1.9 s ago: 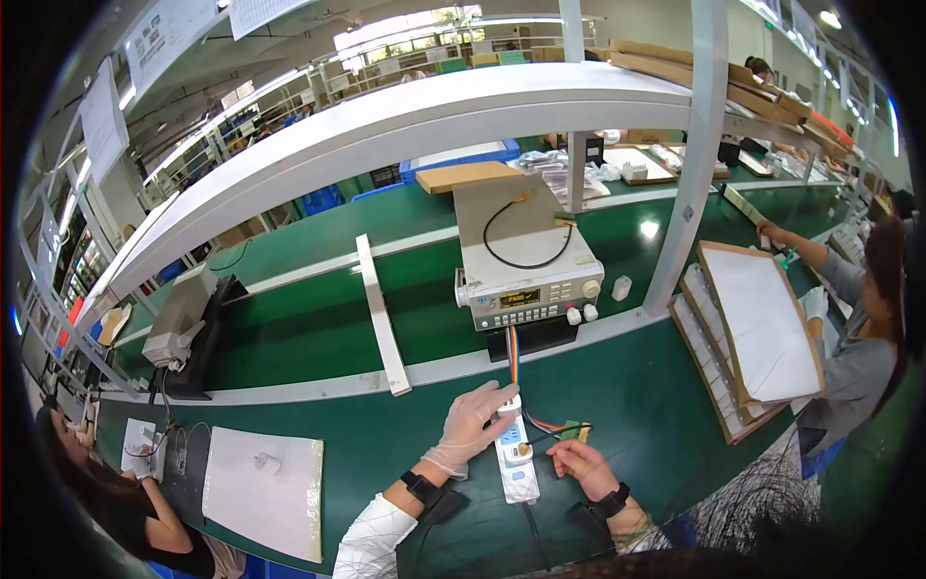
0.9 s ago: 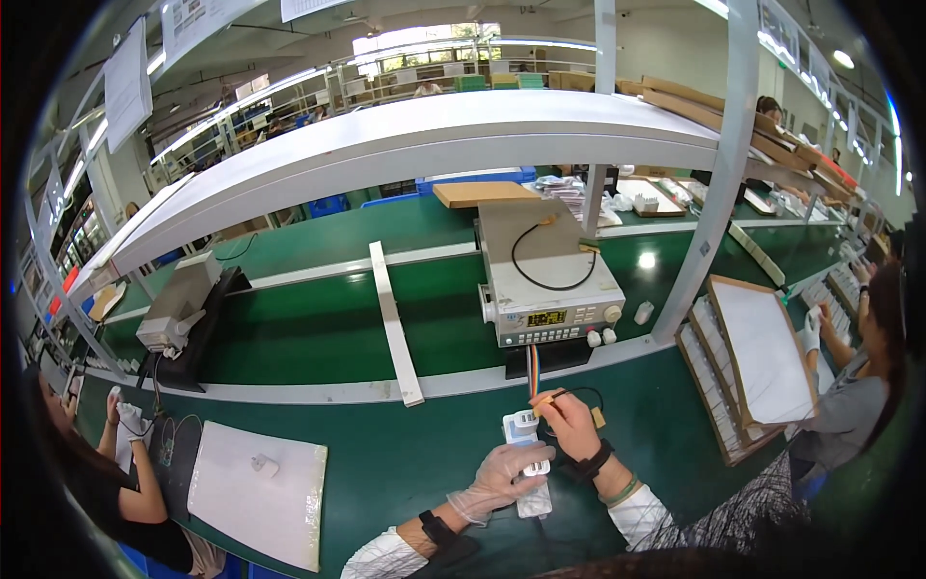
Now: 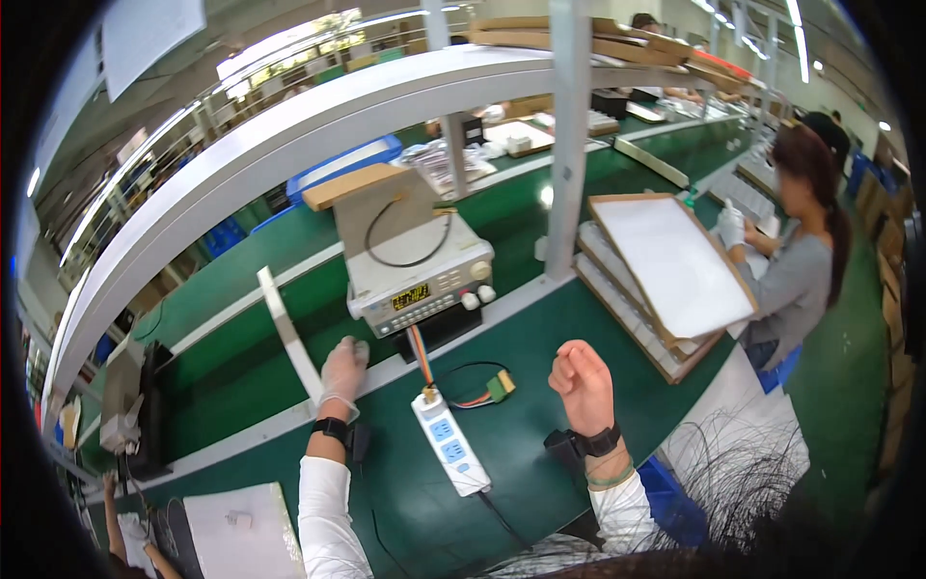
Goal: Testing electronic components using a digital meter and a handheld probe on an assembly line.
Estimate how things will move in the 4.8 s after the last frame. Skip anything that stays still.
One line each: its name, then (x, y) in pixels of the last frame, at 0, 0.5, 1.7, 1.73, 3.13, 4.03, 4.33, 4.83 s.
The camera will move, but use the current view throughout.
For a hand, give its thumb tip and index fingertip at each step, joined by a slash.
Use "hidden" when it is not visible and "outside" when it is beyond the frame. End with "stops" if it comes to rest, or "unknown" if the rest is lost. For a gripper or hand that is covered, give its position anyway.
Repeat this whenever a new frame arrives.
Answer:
left hand: (363, 357)/(355, 340) (465, 458)/(458, 421) (537, 505)/(528, 466) (537, 505)/(527, 466) (521, 485)/(521, 449) (511, 494)/(512, 460) (509, 482)/(516, 463) (527, 486)/(520, 456)
right hand: (574, 350)/(560, 350) (596, 336)/(586, 340) (570, 407)/(550, 410) (570, 409)/(550, 411) (441, 434)/(435, 428) (436, 437)/(425, 431) (433, 436)/(425, 429) (459, 414)/(450, 407)

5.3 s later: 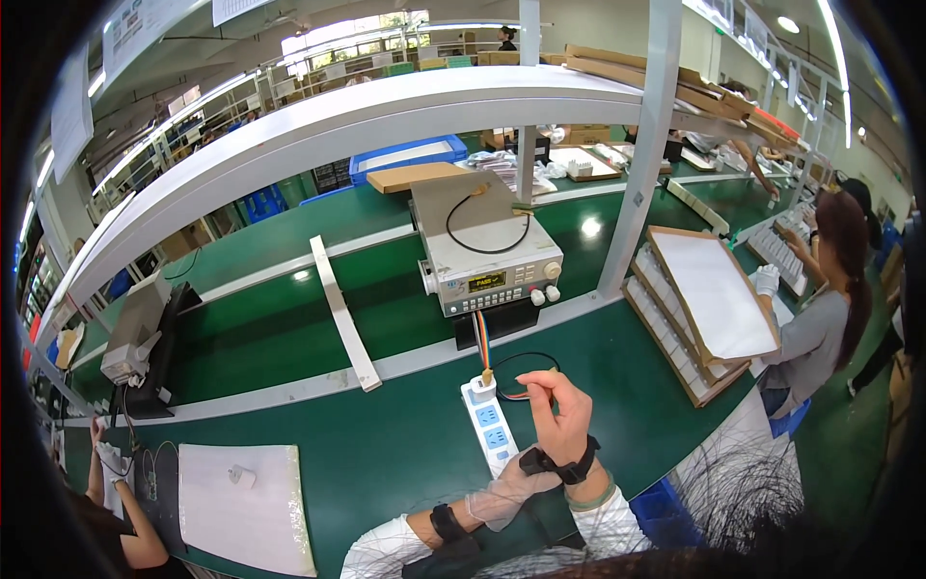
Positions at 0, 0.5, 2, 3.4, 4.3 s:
left hand: (559, 463)/(561, 436) (429, 376)/(443, 366) (435, 387)/(448, 382) (439, 391)/(445, 395) (456, 401)/(454, 404)
right hand: (533, 384)/(526, 376) (466, 476)/(467, 453) (390, 521)/(407, 497) (504, 396)/(501, 403) (504, 397)/(499, 404)

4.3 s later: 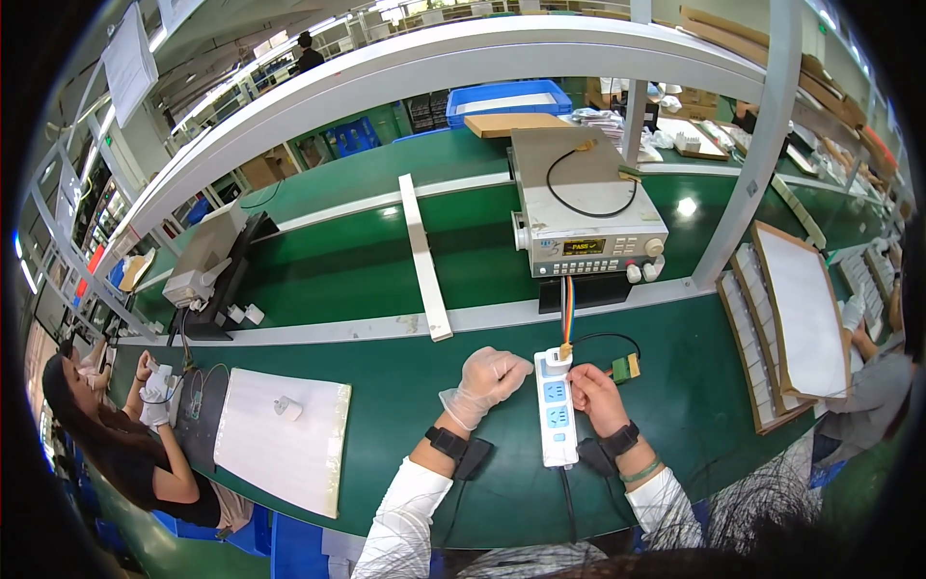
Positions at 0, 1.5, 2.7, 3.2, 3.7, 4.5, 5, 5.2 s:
left hand: (525, 369)/(523, 371) (497, 334)/(511, 357) (527, 347)/(532, 338) (517, 352)/(528, 347) (569, 356)/(575, 347) (479, 320)/(488, 320) (449, 305)/(463, 295) (455, 304)/(470, 298)
right hand: (575, 374)/(568, 380) (478, 482)/(490, 456) (576, 383)/(572, 391) (580, 378)/(575, 387) (576, 380)/(571, 387) (538, 421)/(536, 409) (470, 461)/(473, 428) (471, 455)/(476, 424)

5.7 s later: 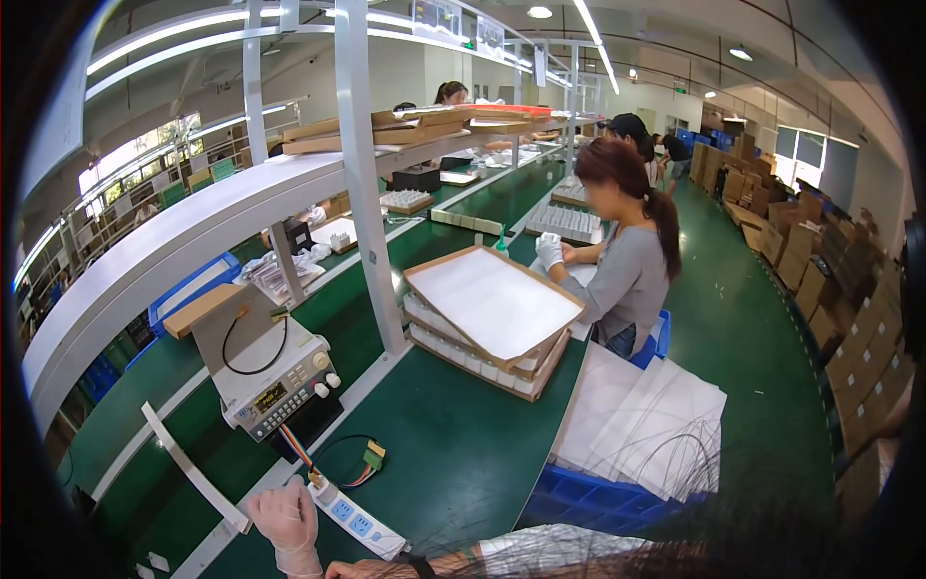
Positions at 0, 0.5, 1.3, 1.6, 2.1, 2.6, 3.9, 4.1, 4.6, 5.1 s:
test probe cable with yellow plug: (315, 470) (315, 470) (315, 470) (315, 470) (315, 470) (315, 470) (318, 476) (317, 469) (339, 482) (358, 506)
white USB charger: (158, 562) (158, 562) (158, 562) (164, 539) (179, 544) (293, 556) (362, 520) stops
left hand: (297, 493)/(298, 489) (295, 492)/(296, 491) (231, 504)/(230, 499) (180, 539)/(178, 534) (190, 549)/(180, 541) (314, 552)/(294, 533) (339, 494)/(318, 476) (345, 489)/(330, 473) stops
right hand: outside/(329, 559) outside/(333, 573) (383, 491)/(382, 494) (384, 493)/(379, 493) (374, 499)/(374, 503) (364, 496)/(365, 502) (335, 486)/(326, 475) (330, 478)/(322, 471) (354, 490)/(346, 490) (371, 520)/(360, 515)

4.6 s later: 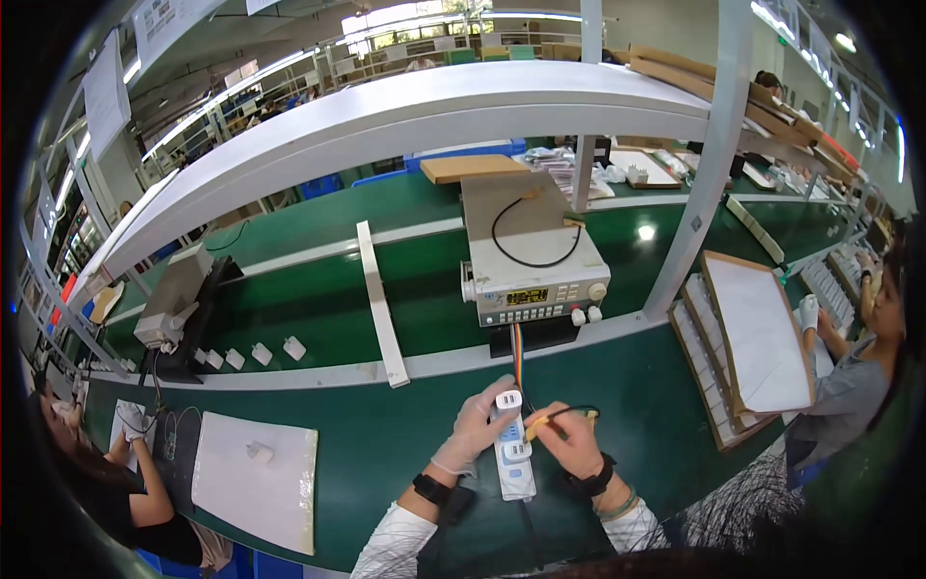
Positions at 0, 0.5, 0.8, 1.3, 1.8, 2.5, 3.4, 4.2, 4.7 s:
test probe cable with yellow plug: (541, 423) (529, 444) (529, 443) (532, 446) (527, 445) (532, 442) (529, 390) stops
white USB charger: (508, 401) (507, 409) (442, 332) (451, 324) (451, 324) (451, 324) (451, 324) hidden hidden
white USB charger: (517, 452) (517, 452) (517, 452) (517, 452) (517, 452) (517, 452) (519, 454) (462, 374) (471, 335)
white USB charger: (294, 347) (294, 347) (294, 347) (328, 347) (369, 345) (509, 402) stops
left hand: (515, 411)/(512, 386) (515, 413)/(511, 388) (450, 333)/(436, 305) (365, 331)/(363, 326) (379, 357)/(374, 337) (509, 415)/(500, 390) (529, 465)/(537, 442) (466, 380)/(462, 347) (392, 331)/(390, 329)
right hand: (535, 427)/(528, 421) (518, 454)/(513, 444) (521, 453)/(515, 443) (526, 456)/(525, 444) (519, 454)/(513, 443) (519, 454)/(513, 441) (530, 400)/(523, 394) (513, 403)/(515, 399) (519, 407)/(517, 403)

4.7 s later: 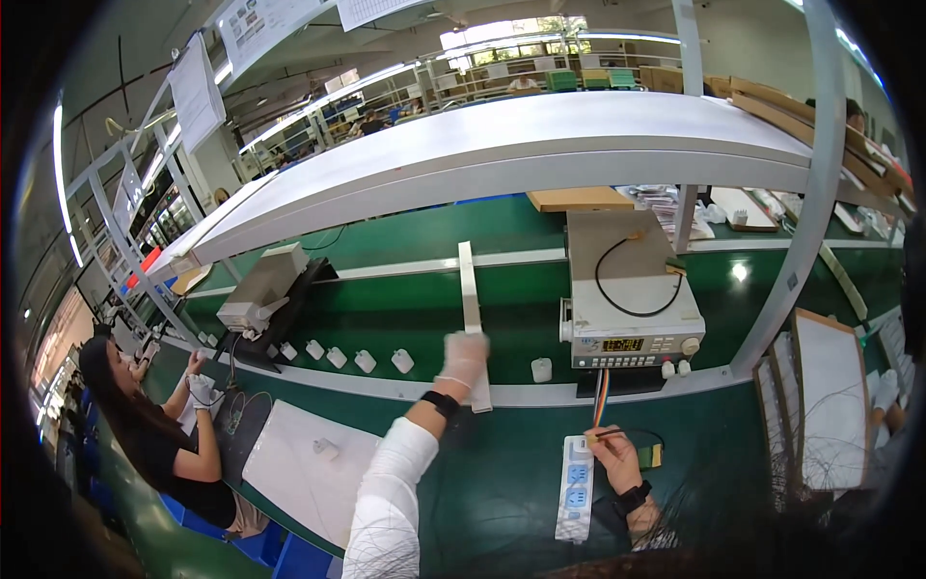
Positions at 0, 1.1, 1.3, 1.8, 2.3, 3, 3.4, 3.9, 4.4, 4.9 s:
test probe cable with yellow plug: (598, 436) (588, 431) (588, 430) (588, 428) (623, 420) (597, 483) stops
white USB charger: (582, 447) (582, 447) (582, 447) (582, 447) (580, 445) (548, 397) (527, 372) stops
white USB charger: (402, 360) (587, 493) (584, 495) (576, 495) stops
white USB charger: (365, 360) (365, 360) (365, 360) (365, 360) (365, 360) (365, 360) (365, 360) (429, 362) (575, 439) (578, 445)
left hand: (478, 353)/(477, 350) (577, 503)/(587, 477) (578, 509)/(588, 481) (570, 455)/(572, 422) (584, 458)/(590, 430) (562, 404)/(556, 376) (489, 357)/(488, 347) (428, 366)/(425, 351) (577, 453)/(575, 427) (584, 506)/(596, 481)
right hand: (590, 446)/(590, 442) (581, 442)/(578, 434) (581, 442)/(580, 434) (579, 442)/(581, 435) (606, 429)/(606, 419) (582, 492)/(583, 484) stops

